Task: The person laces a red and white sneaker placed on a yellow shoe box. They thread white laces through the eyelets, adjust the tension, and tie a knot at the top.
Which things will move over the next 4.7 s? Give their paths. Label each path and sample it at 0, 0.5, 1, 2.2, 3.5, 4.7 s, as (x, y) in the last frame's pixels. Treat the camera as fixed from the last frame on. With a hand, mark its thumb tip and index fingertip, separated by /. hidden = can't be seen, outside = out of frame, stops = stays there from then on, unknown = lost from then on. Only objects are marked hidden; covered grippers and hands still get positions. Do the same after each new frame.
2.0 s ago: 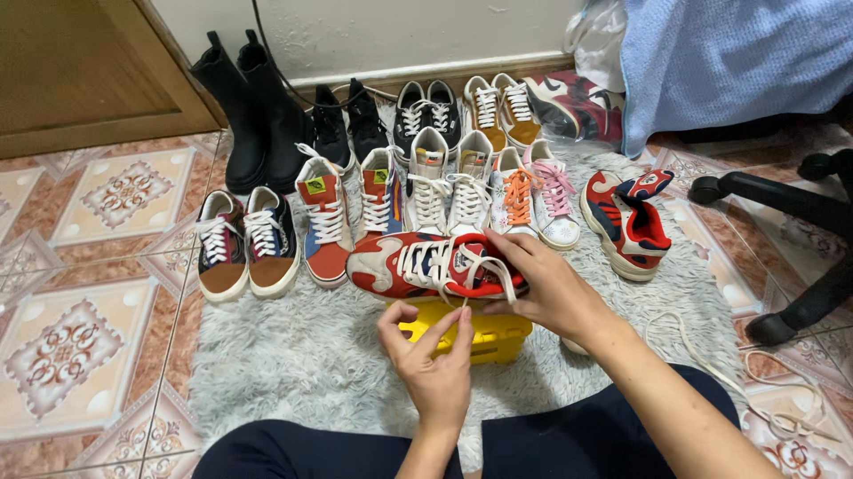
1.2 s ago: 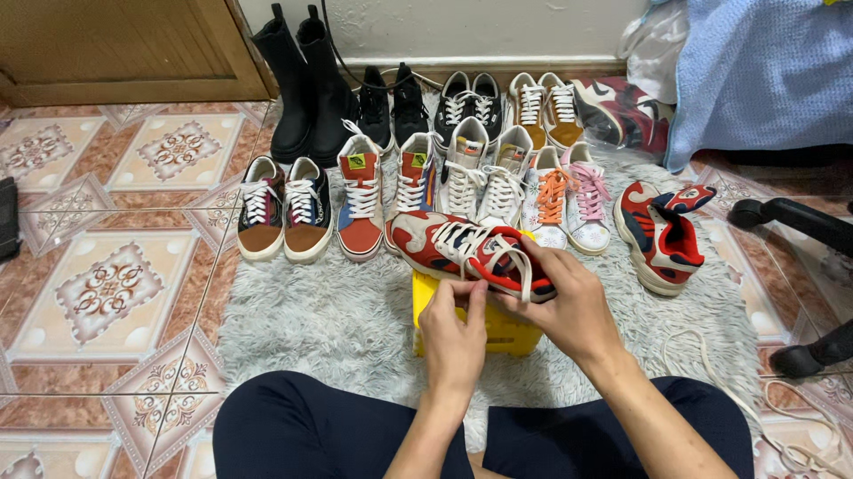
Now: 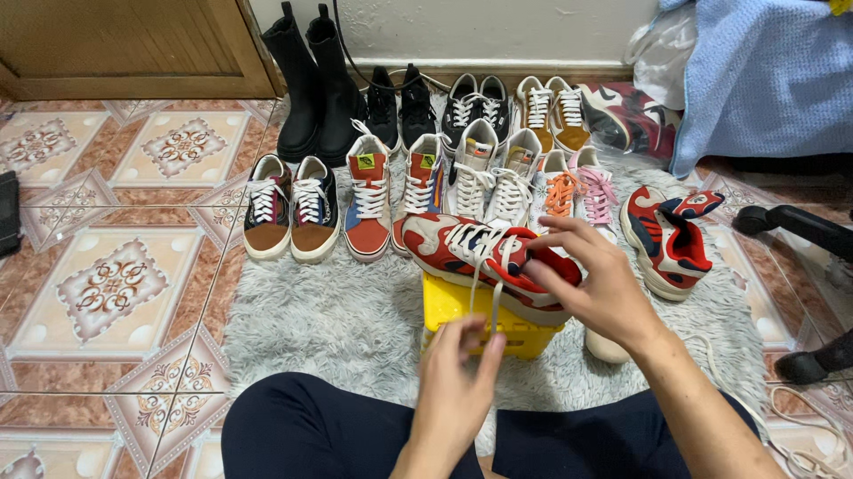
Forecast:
white shoelace: (485, 255) (499, 259) (510, 253) (490, 251) (494, 259) (489, 240)
left hand: (499, 339)/(486, 320) (545, 308)/(543, 314) (523, 210)/(539, 201) (508, 210)/(502, 224) (506, 229)/(501, 221) (422, 181)/(420, 201)
right hand: (529, 267)/(527, 250) (547, 271)/(561, 246) (549, 235)/(551, 215) (507, 249)/(529, 229) (512, 245)/(535, 224) (507, 245)/(535, 240)

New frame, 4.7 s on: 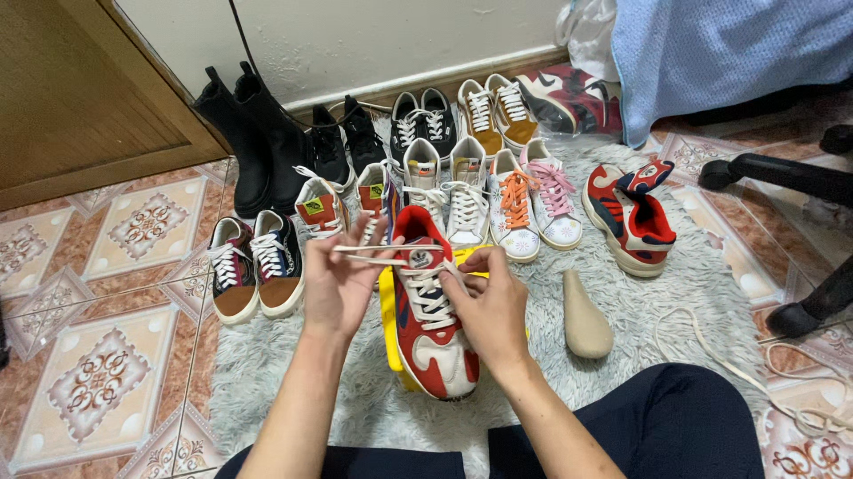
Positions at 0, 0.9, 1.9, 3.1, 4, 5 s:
white shoelace: (421, 275) (430, 275) (438, 272) (445, 298) (415, 287) (446, 291)
left hand: (339, 234)/(340, 255) (353, 247)/(352, 240) (415, 279)/(423, 257) (434, 262)/(446, 261) (403, 259)/(408, 254) (440, 254)/(438, 254)
right hand: (443, 275)/(472, 263) (455, 275)/(466, 261) (547, 207)/(552, 206) (462, 265)/(465, 254) (426, 243)/(422, 232) (518, 243)/(499, 227)

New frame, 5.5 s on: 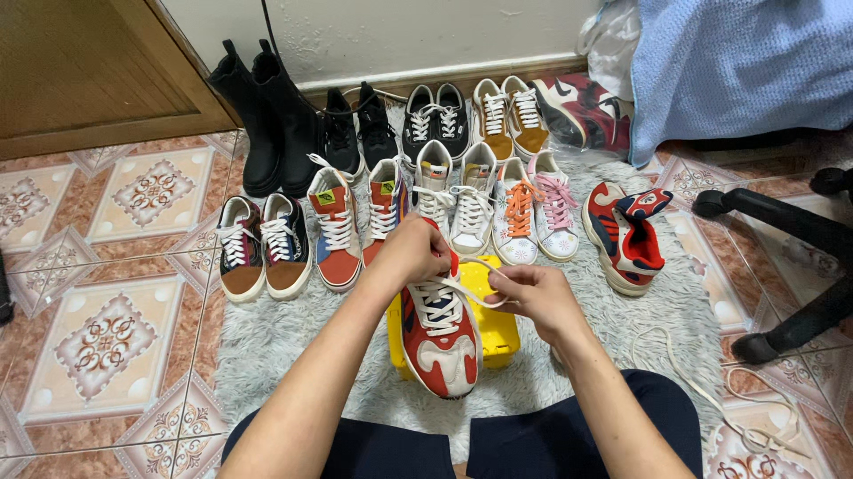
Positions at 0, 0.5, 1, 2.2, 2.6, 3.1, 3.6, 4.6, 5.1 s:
red, white and navy sneaker: (439, 317) (439, 314) (438, 314) (428, 313) (431, 310) (432, 307) (429, 308) (415, 339) (418, 356)
white shoelace: (446, 295) (444, 287) (439, 296) (410, 299) (423, 297) (424, 292) (426, 297) (384, 349) (419, 338)
left hand: (447, 263)/(448, 260) (444, 265)/(446, 261) (446, 260)/(444, 259) (310, 329)/(312, 335) (369, 324)/(378, 336) (366, 346)/(371, 356) (400, 367)/(406, 382) (288, 302)/(311, 294) (356, 285)/(362, 293)
right hand: (490, 278)/(492, 274) (533, 241)/(517, 233) (445, 265)/(453, 262) (445, 260)/(468, 276) (441, 267)/(450, 257) (454, 260)/(452, 253) (428, 249)/(437, 256) (485, 282)/(476, 272) (465, 271)/(472, 266)

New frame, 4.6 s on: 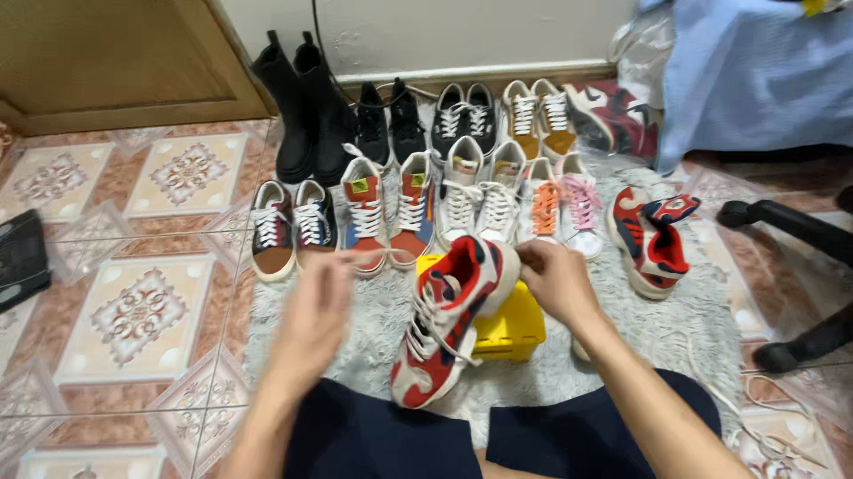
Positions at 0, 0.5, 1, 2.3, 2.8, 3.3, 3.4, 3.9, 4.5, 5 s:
red, white and navy sneaker: (448, 319) (457, 331) (477, 291) (482, 295) (477, 296) (480, 298) (484, 301) (485, 303) (485, 303) (477, 299)
white shoelace: (429, 319) (459, 314) (484, 276) (483, 285) (481, 282) (485, 284) (495, 288) (501, 294) (482, 288) (479, 286)
left hand: (344, 268)/(362, 264) (400, 261)/(407, 268) (419, 265)/(430, 275) (510, 330)/(460, 259) (485, 315)/(457, 248) (498, 294)/(487, 251) (509, 277)/(517, 258) (492, 282)/(507, 276) (460, 270)/(460, 260) (468, 268)/(489, 258)
right hand: (518, 268)/(510, 258) (508, 252)/(508, 252) (512, 226)/(512, 224) (504, 272)/(505, 260) (498, 300)/(513, 280) (529, 275)/(515, 278) (528, 279)/(509, 282) (517, 282)/(492, 241) (499, 302)/(495, 295) (484, 285)/(492, 287)

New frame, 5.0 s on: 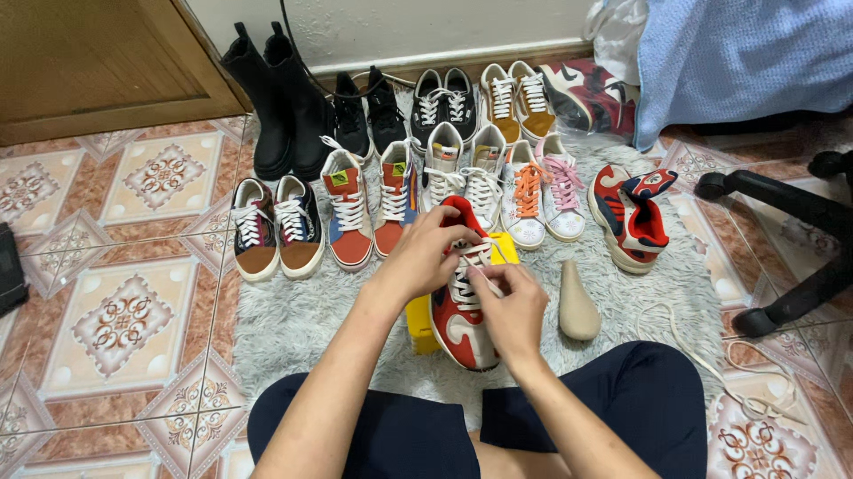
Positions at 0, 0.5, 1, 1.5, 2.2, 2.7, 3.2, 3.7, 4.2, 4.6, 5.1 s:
white shoelace: (468, 273) (461, 270) (462, 269) (455, 263) (454, 262) (463, 275) (464, 277) (469, 278) stops
left hand: (456, 256)/(476, 245) (455, 245)/(476, 246) (457, 244)/(461, 247) (307, 199)/(306, 191) (303, 235)/(299, 224) (408, 258)/(408, 249) (393, 265)/(402, 259) (438, 254)/(440, 251) (438, 246)/(446, 246) (445, 248)/(448, 241) (451, 242)/(438, 238)
right hand: (472, 271)/(481, 273) (470, 265)/(475, 275) (458, 263)/(472, 263) (518, 256)/(518, 244) (471, 231)/(458, 221) (451, 251)/(461, 254) (478, 263)/(467, 258) (459, 250)/(455, 246) (463, 253)/(453, 248) (458, 256)/(448, 247) (457, 247)/(457, 244)

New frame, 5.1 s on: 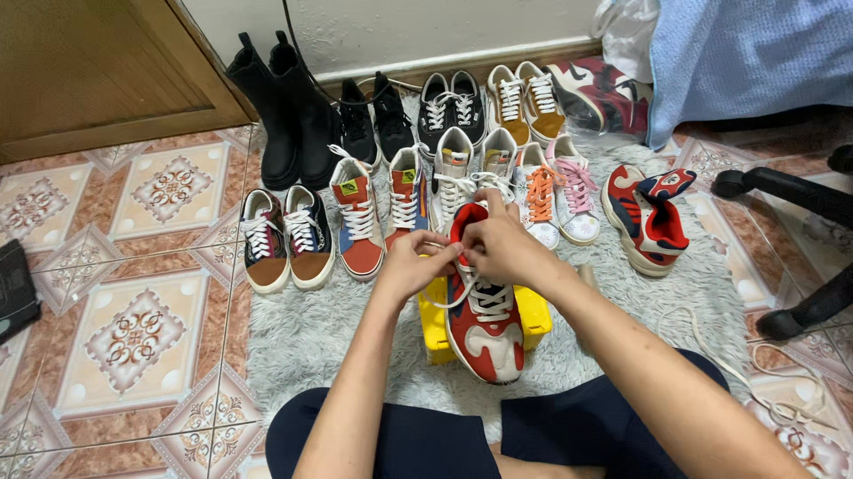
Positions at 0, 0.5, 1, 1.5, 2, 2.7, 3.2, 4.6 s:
white shoelace: (482, 289) (484, 281) (491, 270) (494, 275) (488, 273) (489, 269) (491, 277) (490, 279)
left hand: (460, 250)/(447, 246) (462, 246)/(452, 246) (458, 246)/(449, 248) (466, 258)/(469, 247) (462, 256)/(470, 232) (459, 252)/(469, 232) (465, 284)/(472, 270) (491, 281)/(476, 239)
right hand: (467, 254)/(466, 252) (493, 243)/(488, 242) (599, 229)/(603, 229) (529, 242)/(514, 221) (506, 243)/(507, 246) (510, 229)/(521, 250) (519, 257)/(524, 238) (516, 212)/(518, 229)

